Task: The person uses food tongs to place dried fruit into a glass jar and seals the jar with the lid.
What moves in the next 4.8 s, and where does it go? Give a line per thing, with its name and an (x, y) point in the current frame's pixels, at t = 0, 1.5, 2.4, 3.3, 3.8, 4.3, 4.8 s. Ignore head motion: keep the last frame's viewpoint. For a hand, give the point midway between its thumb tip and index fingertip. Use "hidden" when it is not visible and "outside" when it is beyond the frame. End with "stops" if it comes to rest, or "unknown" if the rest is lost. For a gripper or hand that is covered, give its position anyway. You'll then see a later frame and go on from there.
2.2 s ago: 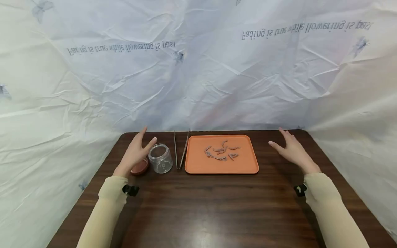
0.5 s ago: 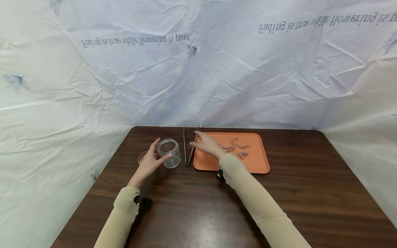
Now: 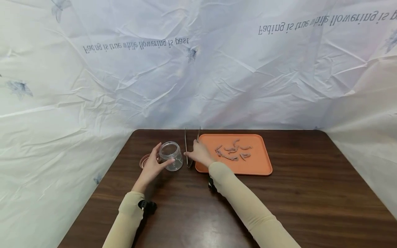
clear glass jar: (171, 156) (169, 157) (169, 158) (170, 161) (181, 169) (201, 177) (217, 178)
metal food tongs: (192, 147) (181, 145) (184, 134) (209, 117) (243, 112) (270, 108) (281, 110)
left hand: (167, 152) (166, 154) (166, 155) (167, 158) (179, 166) (199, 174) (217, 174)
right hand: (190, 146) (184, 160) (192, 140) (219, 125) (252, 121) (281, 119) (293, 121)

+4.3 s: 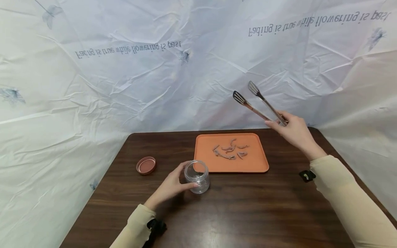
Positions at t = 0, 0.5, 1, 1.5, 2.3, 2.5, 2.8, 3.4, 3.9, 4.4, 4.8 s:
clear glass jar: (197, 177) (213, 177) stops
metal food tongs: (262, 107) (273, 108) (267, 119) (264, 139) (261, 149) (261, 149) (261, 150) (260, 150) (263, 140) (261, 139) (255, 145)
thin dried fruit strip: (243, 147) (243, 147) (243, 147) (243, 147) (243, 146) (243, 146) (243, 146) (243, 145) (245, 136) (238, 132) (227, 138)
left hand: (196, 174) (213, 174) stops
right hand: (273, 117) (284, 119) (280, 129) (275, 145) (273, 155) (272, 155) (272, 156) (273, 155) (276, 147) (277, 147) (272, 153)

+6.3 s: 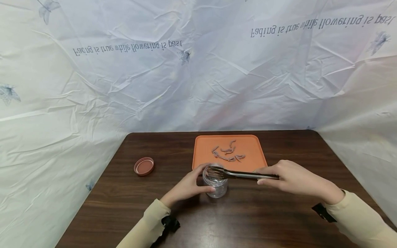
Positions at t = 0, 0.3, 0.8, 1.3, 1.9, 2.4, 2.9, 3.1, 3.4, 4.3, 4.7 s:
metal food tongs: (244, 174) (244, 171) (249, 146) (256, 140) (262, 152) (260, 159) (261, 161) (261, 162) (261, 161) (264, 155) (268, 146)
folded dried fruit strip: (239, 157) (239, 157) (239, 157) (239, 157) (239, 157) (239, 157) (243, 157) (243, 156) (244, 156) (246, 148) (247, 135)
right hand: (258, 181) (258, 179) (263, 153) (269, 147) (277, 159) (274, 165) (274, 168) (275, 169) (276, 169) (278, 162) (282, 155)

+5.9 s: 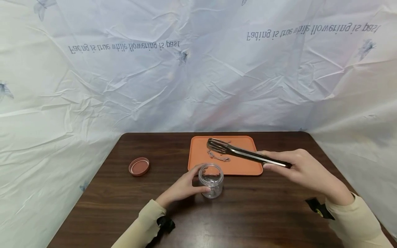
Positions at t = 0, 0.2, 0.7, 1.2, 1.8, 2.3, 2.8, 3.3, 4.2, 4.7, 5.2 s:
metal food tongs: (246, 154) (245, 159) (240, 169) (237, 173) (235, 173) (235, 172) (239, 157) (243, 146) (246, 132) (244, 138) (246, 143)
folded dried fruit strip: (216, 145) (214, 153) (211, 169) (210, 175) hidden hidden hidden hidden hidden hidden hidden
right hand: (265, 162) (262, 165) (255, 174) (251, 178) (248, 178) (248, 177) (254, 161) (258, 152) (258, 138) (255, 144) (257, 149)

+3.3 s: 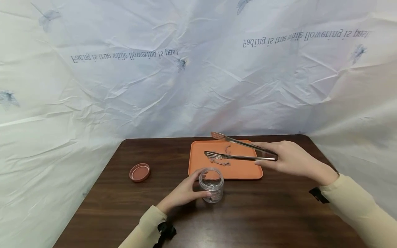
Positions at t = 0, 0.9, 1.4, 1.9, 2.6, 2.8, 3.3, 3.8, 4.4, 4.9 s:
metal food tongs: (242, 149) (245, 136) (243, 142) (245, 147) (244, 149) (243, 149) (246, 149) (247, 150) (248, 149) (252, 145)
curved dried fruit strip: (227, 148) (227, 148) (227, 148) (227, 148) (227, 148) (227, 148) (230, 147) (231, 146) (235, 146) (238, 140)
right hand: (256, 154) (256, 141) (254, 147) (256, 152) (256, 154) (256, 154) (257, 155) (257, 156) (259, 155) (264, 150)

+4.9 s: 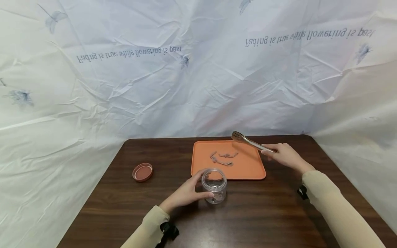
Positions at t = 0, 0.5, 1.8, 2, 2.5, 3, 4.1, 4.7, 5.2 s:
clear glass jar: (214, 186) (214, 181) (213, 179) (213, 179) (213, 179) (213, 179) (211, 176) (214, 181) (214, 181)
metal food tongs: (254, 143) (249, 134) (237, 160) (237, 164) (237, 171) (237, 172) (242, 132) (249, 131) (246, 137)
curved dried fruit strip: (238, 136) (234, 127) (211, 156) (212, 161) (211, 169) (211, 171) hidden hidden hidden
left hand: (213, 182) (213, 177) (211, 176) (210, 175) (211, 175) (212, 176) (210, 174) (213, 177) (213, 178)
right hand: (265, 149) (262, 140) (252, 166) (252, 170) (250, 176) (250, 176) (255, 145) (262, 144) (258, 149)

